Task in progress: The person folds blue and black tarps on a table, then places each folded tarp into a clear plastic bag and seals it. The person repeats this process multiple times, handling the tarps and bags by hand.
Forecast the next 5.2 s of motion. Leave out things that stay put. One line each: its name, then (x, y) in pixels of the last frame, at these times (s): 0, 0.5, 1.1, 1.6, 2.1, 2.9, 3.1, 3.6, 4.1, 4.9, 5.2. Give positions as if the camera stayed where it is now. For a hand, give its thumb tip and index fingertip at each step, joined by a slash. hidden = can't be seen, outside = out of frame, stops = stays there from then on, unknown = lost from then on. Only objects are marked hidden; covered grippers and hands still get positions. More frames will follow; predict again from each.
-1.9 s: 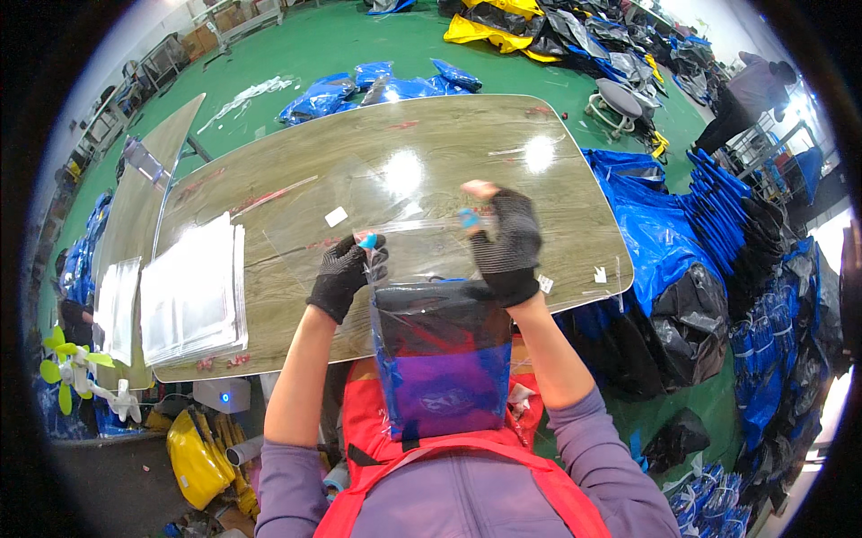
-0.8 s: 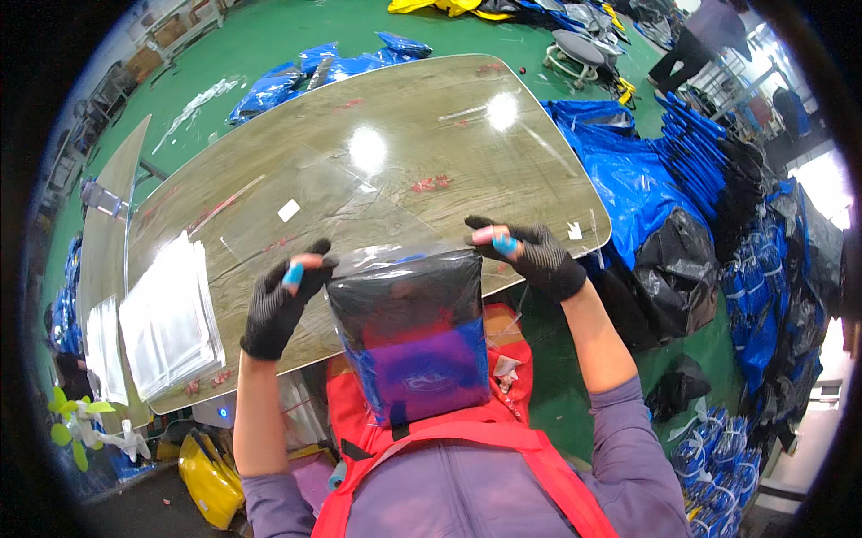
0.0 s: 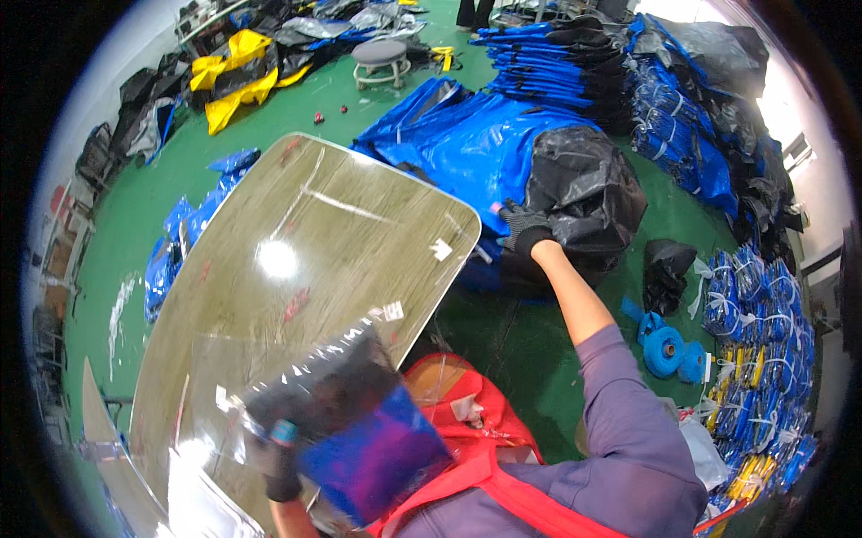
folded blue and black tarp in clear bag: (347, 428) (174, 220) (174, 220) hidden hidden hidden hidden hidden hidden hidden hidden
blue and black tarp: (512, 168) (489, 214) (453, 287) (294, 386) (307, 384) (330, 382) (320, 372) (314, 350) (323, 360) (336, 386) (323, 407)
left hand: (279, 431)/(255, 406) (195, 337)/(223, 322) (304, 270)/(296, 280) (177, 462)/(161, 464) (299, 399)/(266, 374) (334, 328)/(317, 306) (360, 277)/(337, 241) (366, 283)/(348, 251) (382, 301)/(369, 261) (412, 374)/(398, 332) outside
right hand: (498, 232)/(501, 207) (501, 374)/(475, 354) (570, 268)/(586, 270) (408, 224)/(428, 215) (387, 150)/(403, 148) (447, 180)/(455, 186) (349, 222)/(353, 220) (363, 158)/(390, 154) (463, 167)/(474, 182) (377, 349)/(343, 313) (388, 298)/(370, 245)

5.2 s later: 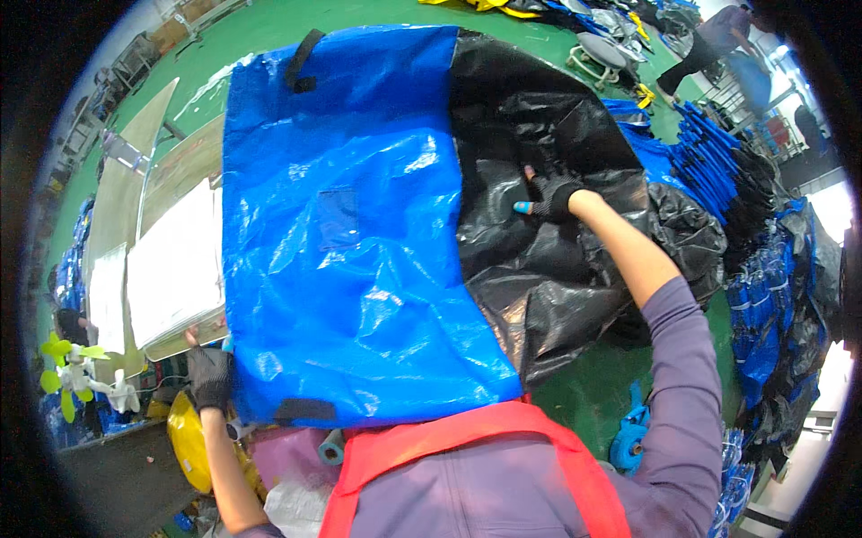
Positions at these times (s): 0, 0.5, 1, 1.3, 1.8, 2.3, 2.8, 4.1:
blue and black tarp: (424, 229) (398, 243) (407, 223) (396, 210) (402, 199) (418, 229) (433, 245) (427, 205)
left hand: (236, 329)/(207, 325) (234, 328)/(221, 297) (500, 288)/(512, 260) (350, 202)/(345, 169) (436, 167)/(440, 136) (180, 145)/(178, 136) (324, 197)/(320, 174) (461, 261)/(478, 232)
right hand: (517, 208)/(528, 164) (498, 206)/(504, 164) (478, 175)/(497, 160) (477, 156)/(480, 125) (464, 58)/(478, 44) (497, 208)/(474, 196) (530, 175)/(530, 144) (500, 171)/(508, 169)

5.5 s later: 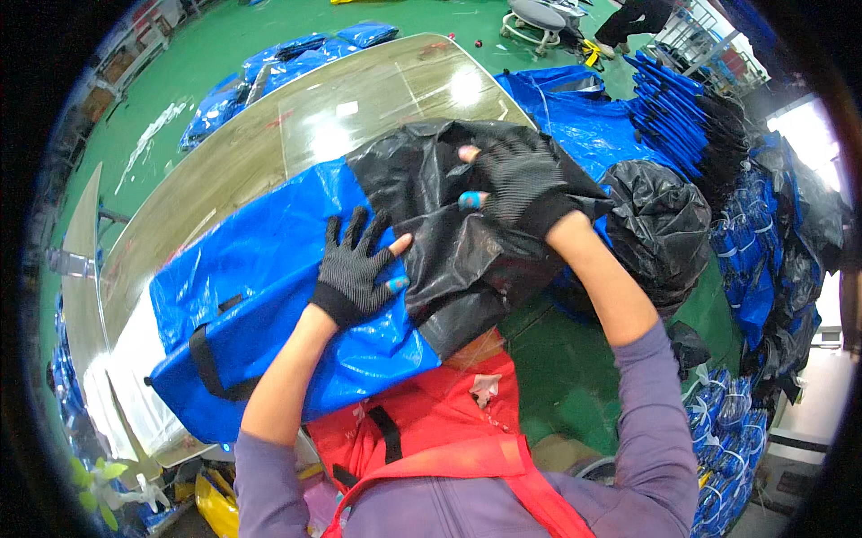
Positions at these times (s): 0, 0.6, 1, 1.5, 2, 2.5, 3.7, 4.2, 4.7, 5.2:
blue and black tarp: (370, 276) (373, 284) (368, 285) (348, 305) (366, 288) (375, 279) (326, 311) (310, 310) (296, 315) (263, 330)
left hand: (401, 282)/(408, 237) (403, 276)/(425, 245) (382, 339)/(398, 309) (218, 445)/(225, 442) (211, 379)/(197, 374) (342, 273)/(321, 231) (403, 396)/(401, 367) (355, 315)/(345, 270) (203, 379)/(179, 377) (148, 383)/(163, 347)
right hand: (473, 203)/(477, 166) (492, 301)/(487, 286) (419, 198)/(425, 191) (428, 188)/(448, 180) (431, 187)/(457, 180) (422, 192)/(446, 184) (365, 320)/(355, 248) (362, 329)/(333, 268) (281, 322)/(274, 282) (309, 348)/(291, 338)

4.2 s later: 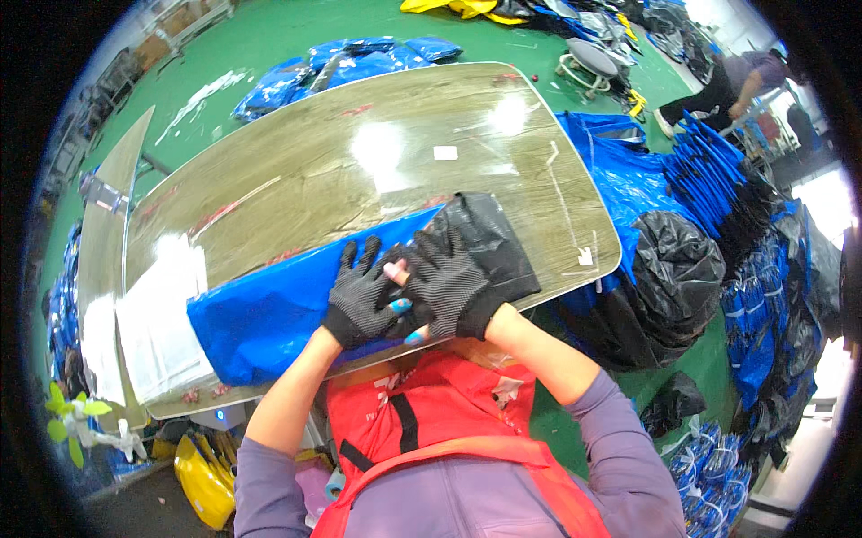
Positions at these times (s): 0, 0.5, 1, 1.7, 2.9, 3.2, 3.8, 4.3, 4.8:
blue and black tarp: (364, 289) (341, 294) (316, 297) (406, 260) (541, 281) (538, 284) (531, 329) (409, 376) (408, 374)
clear plastic bag with white label: (438, 161) (438, 161) (438, 161) (438, 161) (358, 222) (362, 225) (372, 243) (383, 235) (364, 226)
left hand: (403, 303)/(402, 259) (227, 337)/(200, 330) (181, 320)/(204, 290) (429, 269)/(435, 214) (413, 265)/(414, 226) (541, 334)/(542, 285) (422, 289)/(414, 280) (398, 300)/(392, 293) (347, 317)/(334, 295)
right hand: (412, 315)/(398, 253) (326, 296)/(327, 257) (354, 325)/(339, 311) (378, 361)/(365, 341) (594, 300)/(575, 296) (579, 300)/(566, 290) (577, 326)/(568, 310) (461, 378)/(459, 352) (434, 297)/(443, 286)

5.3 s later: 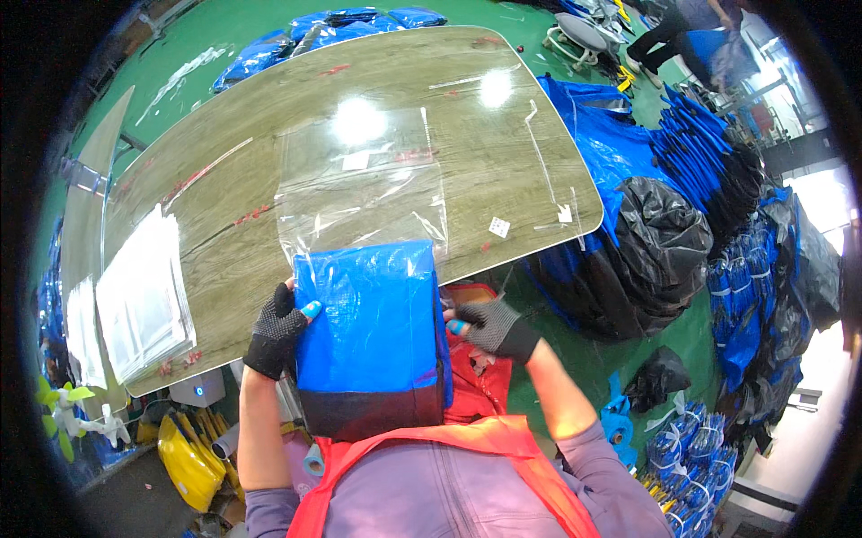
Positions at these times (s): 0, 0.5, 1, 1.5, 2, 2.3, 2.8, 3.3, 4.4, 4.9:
blue and black tarp: (370, 339) (377, 343) (384, 347) (386, 345) (399, 345) (398, 342) (384, 346) (370, 344) (379, 312) (388, 336)
clear plastic bag with white label: (361, 188) (377, 241) (366, 277) (366, 280) (378, 289) (380, 300) (373, 317) (359, 324) (379, 325) (385, 348)
left hand: (315, 304)/(305, 273) (332, 357)/(333, 337) (358, 395)/(333, 353) (338, 358)/(336, 325) (377, 390)/(370, 344) (361, 377)/(353, 347) (325, 355)/(323, 327) (324, 346)/(326, 333) (322, 304)/(275, 244) (307, 306)/(278, 261)
right hand: (444, 321)/(442, 313) (426, 354)/(432, 315) (430, 371)/(433, 321) (462, 303)/(436, 305) (441, 324)/(436, 297) (456, 327)/(444, 298) (428, 335)/(419, 302) (409, 321)/(396, 283) (411, 265)/(439, 191) (441, 300)/(438, 262)

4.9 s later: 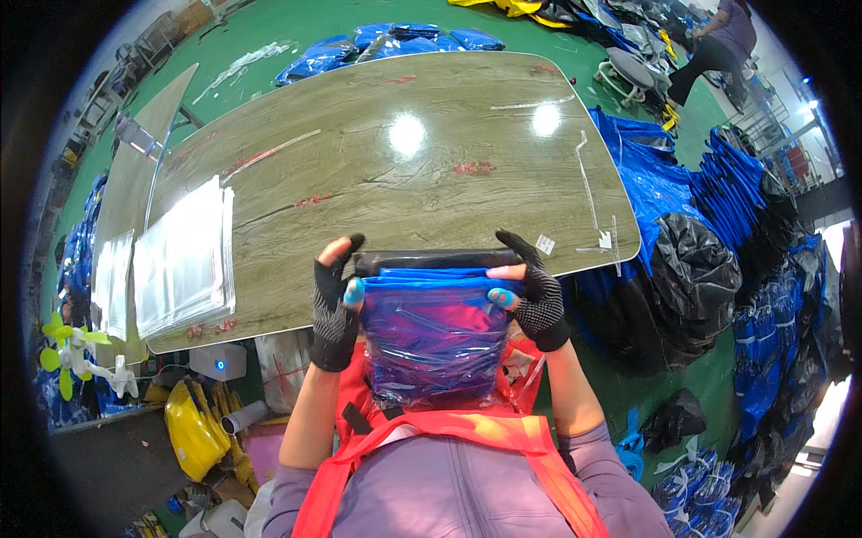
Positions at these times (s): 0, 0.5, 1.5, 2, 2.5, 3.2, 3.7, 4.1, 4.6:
blue and black tarp: (434, 325) (437, 332) (459, 329) (433, 322) (423, 310) (417, 314) (424, 300) (423, 326) (333, 124)
clear plastic bag with white label: (434, 331) (437, 336) (456, 302) (431, 300) (424, 284) (420, 292) (425, 298) (423, 326) (332, 120)
thin adhesive backing strip: hidden hidden hidden hidden (436, 171) (473, 178) (502, 185) stops
left hand: (363, 284)/(340, 240) (373, 294)/(365, 295) (372, 235)/(380, 223) (363, 221)/(367, 229) (347, 190)/(368, 189) (333, 185)/(346, 185) (322, 236)/(334, 228) (357, 250)/(338, 193) (229, 125)/(256, 117)
right hand: (487, 299)/(489, 264) (499, 262)/(496, 256) (474, 152)/(441, 143) (480, 205)/(472, 223) (510, 158)/(512, 154) (641, 93)/(637, 87) (524, 257)/(507, 232) (442, 313)/(425, 270) (482, 289)/(473, 265)

